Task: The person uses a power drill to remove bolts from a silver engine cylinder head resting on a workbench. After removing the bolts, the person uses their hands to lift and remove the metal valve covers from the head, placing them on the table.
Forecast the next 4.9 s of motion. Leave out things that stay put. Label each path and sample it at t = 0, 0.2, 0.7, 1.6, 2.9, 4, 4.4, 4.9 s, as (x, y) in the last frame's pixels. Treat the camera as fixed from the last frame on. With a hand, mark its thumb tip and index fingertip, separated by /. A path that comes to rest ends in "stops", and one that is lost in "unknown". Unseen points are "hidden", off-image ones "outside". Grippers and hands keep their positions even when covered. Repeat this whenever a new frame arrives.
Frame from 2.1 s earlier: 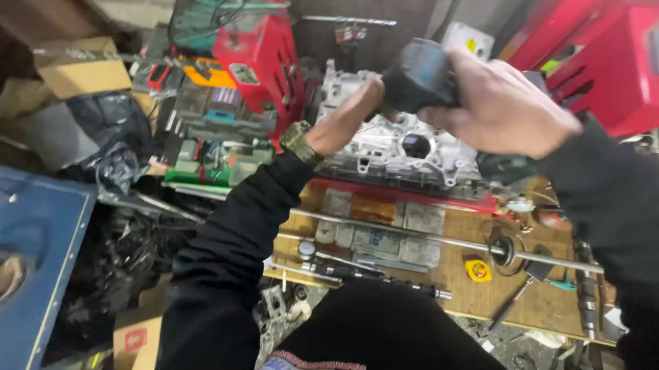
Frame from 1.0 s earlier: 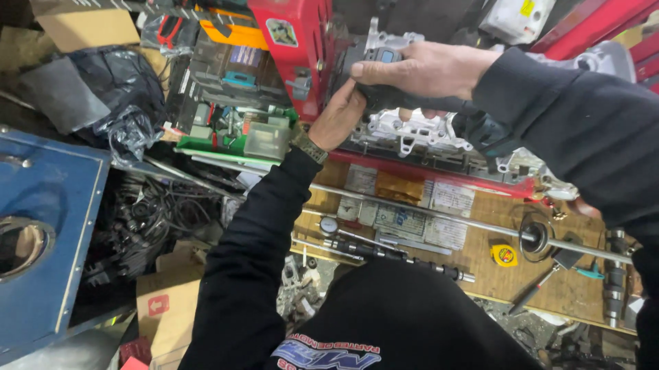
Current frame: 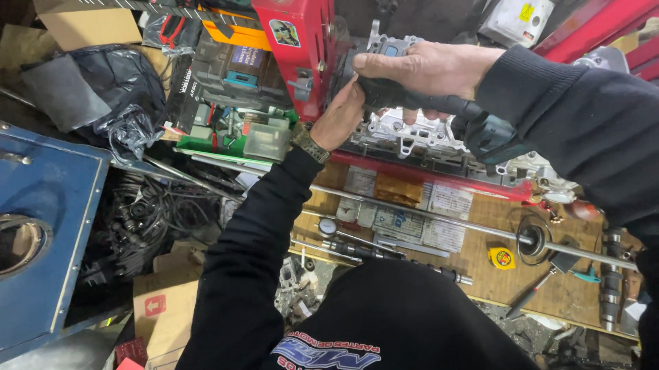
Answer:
black and teal cordless drill: (432, 103) (434, 97) (441, 79) (447, 74) (457, 3) outside outside outside
left hand: (359, 111)/(367, 86) (358, 92)/(365, 74) (377, 49)/(402, 50) (373, 50)/(402, 59) (392, 9)/outside outside outside outside
right hand: (363, 62)/(387, 104) (362, 57)/(382, 96) (384, 25)/(400, 74) (385, 26)/(412, 71) outside/(414, 11) outside outside outside

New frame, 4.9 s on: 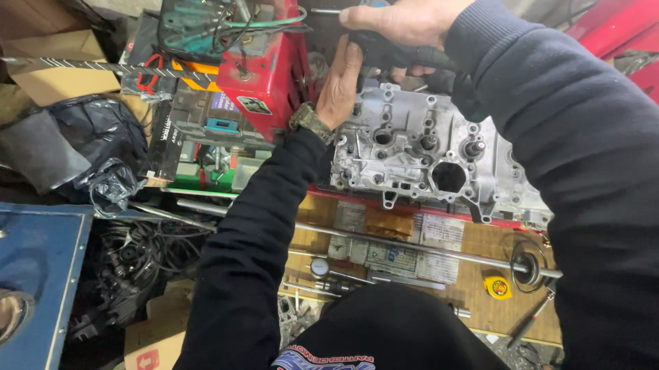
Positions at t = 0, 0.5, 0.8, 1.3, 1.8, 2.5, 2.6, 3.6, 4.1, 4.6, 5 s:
black and teal cordless drill: (414, 57) (446, 68) (452, 86) (455, 78) (459, 76) (433, 116) (433, 111) (452, 128) (442, 161) (437, 150) (440, 164)
left hand: (351, 51)/(356, 34) (386, 56)/(394, 36) (385, 77)/(391, 57) (393, 63)/(400, 47) (393, 62)/(397, 48) (384, 121)/(392, 86) (383, 115)/(387, 83) (384, 125)/(396, 90) (382, 153)/(391, 126) (369, 147)/(382, 125) (375, 159)/(387, 134)
right hand: (351, 15)/(361, 45) (386, 26)/(416, 67) (388, 55)/(426, 92) (400, 30)/(405, 62) (405, 32)/(407, 49) (380, 106)/(411, 124) (380, 89)/(411, 118) (391, 92)/(422, 131) (380, 131)/(415, 168) (372, 120)/(411, 153) (376, 135)/(411, 169)

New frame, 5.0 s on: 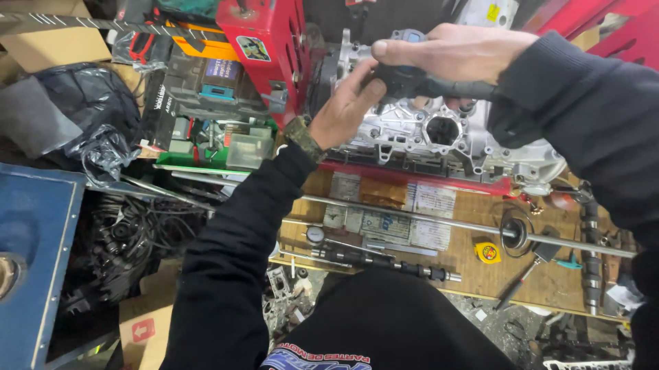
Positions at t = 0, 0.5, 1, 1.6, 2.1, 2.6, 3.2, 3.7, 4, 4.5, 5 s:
black and teal cordless drill: (448, 87) (424, 126) (436, 117) (504, 72) (513, 19) (516, 8) (519, 10) (512, 52) (508, 47) (516, 37) (525, 68)
left hand: (380, 86)/(391, 65) (369, 122)/(382, 95) (370, 111)/(382, 89) (430, 54)/(449, 22) outside outside outside (466, 25)/(470, 6) (463, 15)/(476, 1) (467, 8)/outside (475, 52)/(481, 33)
right hand: (382, 52)/(417, 96) (371, 93)/(408, 126) (370, 77)/(409, 123) (446, 13)/(464, 57) outside/(471, 17) outside outside/(473, 1) outside/(478, 55) outside/(460, 40) outside/(464, 30) (454, 21)/(470, 79)

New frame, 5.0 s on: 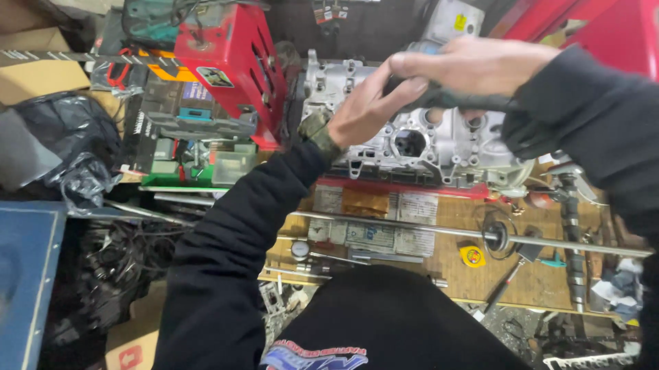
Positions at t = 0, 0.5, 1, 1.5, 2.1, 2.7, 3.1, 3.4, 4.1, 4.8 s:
black and teal cordless drill: (465, 101) (454, 121) (456, 115) (454, 151) (456, 150) (476, 156) (505, 186) (517, 184) (521, 155) (514, 150)
left hand: (418, 91)/(427, 70) (405, 99)/(419, 98) (404, 99)/(413, 102) (410, 136)/(412, 133) (408, 134)/(416, 134) (424, 149)/(425, 130) (472, 171)/(473, 152) (477, 160)/(481, 153) (476, 149)/(466, 147) (473, 128)/(473, 117)
right hand: (398, 63)/(421, 110) (393, 76)/(412, 117) (390, 77)/(416, 111) (392, 116)/(420, 153) (393, 115)/(422, 153) (404, 128)/(433, 151) (466, 153)/(470, 173) (462, 133)/(460, 169) (472, 153)/(443, 147) (464, 103)/(483, 144)

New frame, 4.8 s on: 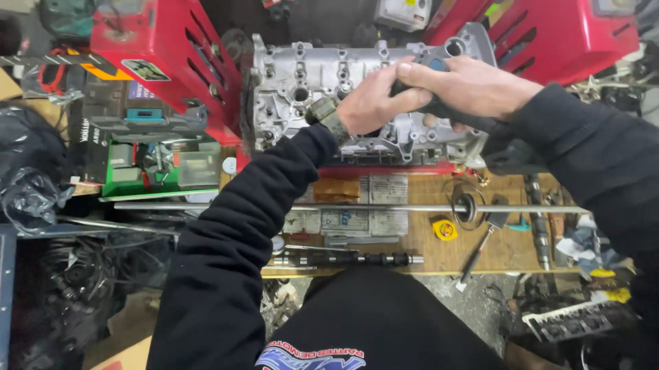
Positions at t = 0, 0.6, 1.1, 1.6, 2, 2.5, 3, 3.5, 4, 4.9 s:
black and teal cordless drill: (465, 118) (467, 105) (477, 91) (463, 68) (466, 59) (471, 55) (468, 37) (459, 58) (469, 54) (538, 51)
left hand: (422, 99)/(423, 88) (415, 89)/(420, 90) (431, 74)/(437, 74) (414, 39)/(429, 37) (417, 38)/(430, 30) (421, 33)/(437, 30) (413, 6)/(428, 5) outside/(438, 7) outside (473, 36)/outside
right hand: (409, 72)/(435, 115) (401, 67)/(436, 111) (411, 50)/(435, 89) (403, 10)/(420, 57) (406, 9)/(429, 52) (407, 5)/(433, 50) outside/(425, 30) outside/(420, 36) outside/(419, 30) outside/(499, 5)

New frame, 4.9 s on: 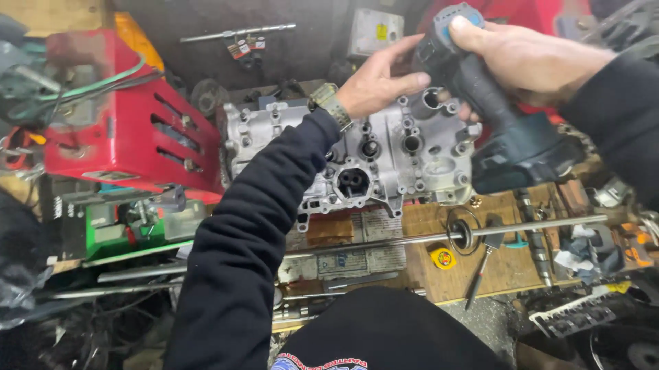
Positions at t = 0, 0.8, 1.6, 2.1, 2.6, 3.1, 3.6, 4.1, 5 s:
black and teal cordless drill: (484, 96) (511, 105) (489, 96) (444, 58) (488, 86) (490, 80) (498, 98) (498, 102) (498, 91)
left hand: (423, 85)/(430, 38) (390, 94)/(403, 82) (361, 96)/(363, 87) (385, 74)/(384, 54) (442, 31)/(447, 31) (439, 27)/(446, 53) (461, 52)/(464, 55) (458, 66)/(461, 66) (456, 54)/(460, 52)
right hand: (458, 25)/(441, 58) (528, 9)/(467, 46) (433, 53)/(439, 81) (449, 83)/(484, 31) (470, 57)/(473, 48) (471, 59)/(479, 33) (482, 85)/(503, 29) (477, 87)/(499, 35) (476, 90)/(495, 28)

